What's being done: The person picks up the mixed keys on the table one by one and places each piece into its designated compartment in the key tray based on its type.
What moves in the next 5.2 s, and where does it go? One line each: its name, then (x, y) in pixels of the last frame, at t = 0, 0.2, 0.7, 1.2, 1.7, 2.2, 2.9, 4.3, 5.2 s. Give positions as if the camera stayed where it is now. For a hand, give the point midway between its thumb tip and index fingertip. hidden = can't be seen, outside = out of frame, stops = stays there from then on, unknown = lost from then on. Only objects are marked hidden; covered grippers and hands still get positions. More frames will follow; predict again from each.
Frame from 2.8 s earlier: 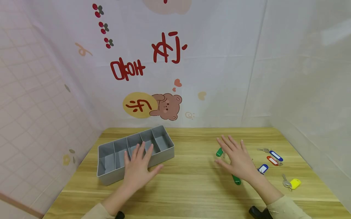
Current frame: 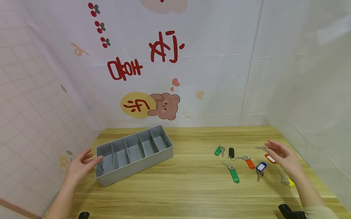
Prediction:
gray five-compartment tray: (134, 154) (134, 154) (134, 154) (134, 154) (136, 155) (145, 156) (161, 158) (178, 161) (178, 161)
left hand: (94, 154) (93, 155) (95, 157) (96, 160) (97, 159) (108, 157) (125, 155) (142, 155) (142, 155)
right hand: (270, 147) (275, 148) (285, 153) (287, 156) (289, 161) (291, 167) (293, 172) (290, 183) (293, 186)

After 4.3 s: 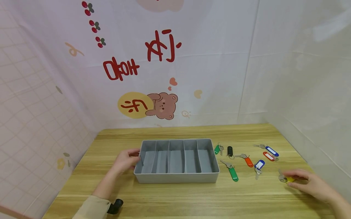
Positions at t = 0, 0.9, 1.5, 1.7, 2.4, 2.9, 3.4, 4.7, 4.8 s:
key with yellow tag: (287, 179) (286, 180) (287, 177) (287, 176) (288, 170) (278, 163) (263, 161) (231, 151) (228, 149)
right hand: (288, 180) (291, 183) (294, 181) (294, 180) (291, 168) (283, 160) (269, 154) (234, 144) (232, 143)

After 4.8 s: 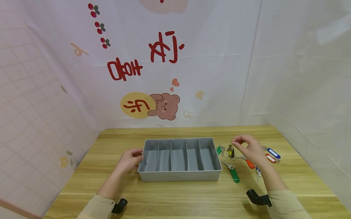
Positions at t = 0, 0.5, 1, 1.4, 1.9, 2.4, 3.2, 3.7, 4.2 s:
key with yellow tag: (230, 150) (219, 149) (210, 147) (202, 146) (192, 146) (184, 149) (172, 151) (165, 152) (159, 151)
right hand: (234, 144) (222, 142) (212, 140) (203, 139) (193, 140) (184, 142) (170, 145) (163, 145) (156, 144)

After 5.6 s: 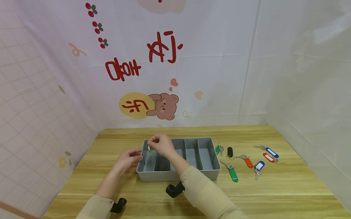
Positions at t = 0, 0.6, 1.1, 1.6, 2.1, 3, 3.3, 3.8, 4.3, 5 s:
key with yellow tag: (150, 151) (150, 153) (151, 157) (149, 161) stops
right hand: (148, 144) (149, 146) (149, 147) (150, 143) (152, 142) (156, 141) (160, 142) (170, 144) (183, 145) (205, 147)

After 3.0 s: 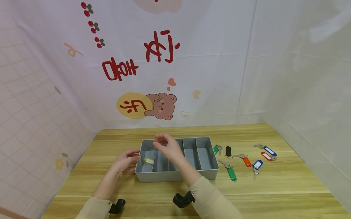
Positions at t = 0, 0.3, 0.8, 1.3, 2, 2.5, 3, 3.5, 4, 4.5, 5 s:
right hand: (154, 141) (158, 142) (168, 144) (181, 145) (204, 146) (219, 146) (227, 147) (230, 148) (232, 147) (232, 150) (230, 151)

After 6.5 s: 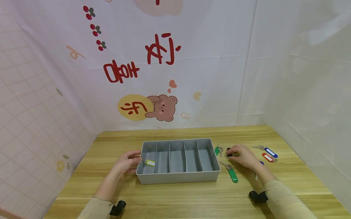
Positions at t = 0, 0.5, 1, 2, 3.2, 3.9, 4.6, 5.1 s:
key with black tag: (229, 153) (229, 152) (230, 152) (231, 154) (233, 149) (229, 143) (224, 143) (219, 143)
right hand: (229, 157) (229, 158) (230, 157) (234, 153) (236, 144) (234, 138) (228, 136) (222, 137)

